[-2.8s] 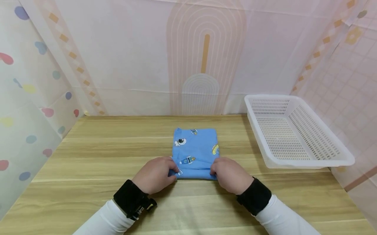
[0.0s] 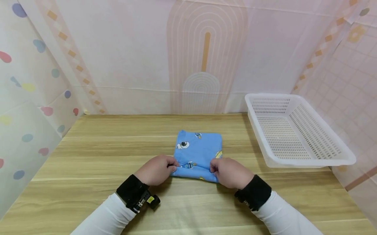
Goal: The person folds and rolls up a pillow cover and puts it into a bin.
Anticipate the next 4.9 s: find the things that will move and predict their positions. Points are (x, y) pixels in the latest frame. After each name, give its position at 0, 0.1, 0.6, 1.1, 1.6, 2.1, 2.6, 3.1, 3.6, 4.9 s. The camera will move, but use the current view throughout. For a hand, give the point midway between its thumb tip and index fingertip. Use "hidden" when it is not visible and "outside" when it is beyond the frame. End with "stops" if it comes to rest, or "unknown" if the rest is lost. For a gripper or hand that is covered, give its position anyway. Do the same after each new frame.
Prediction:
right hand: (205, 172) (205, 172) (204, 174) (204, 181) (206, 179) (206, 178) (205, 176) (205, 175) stops

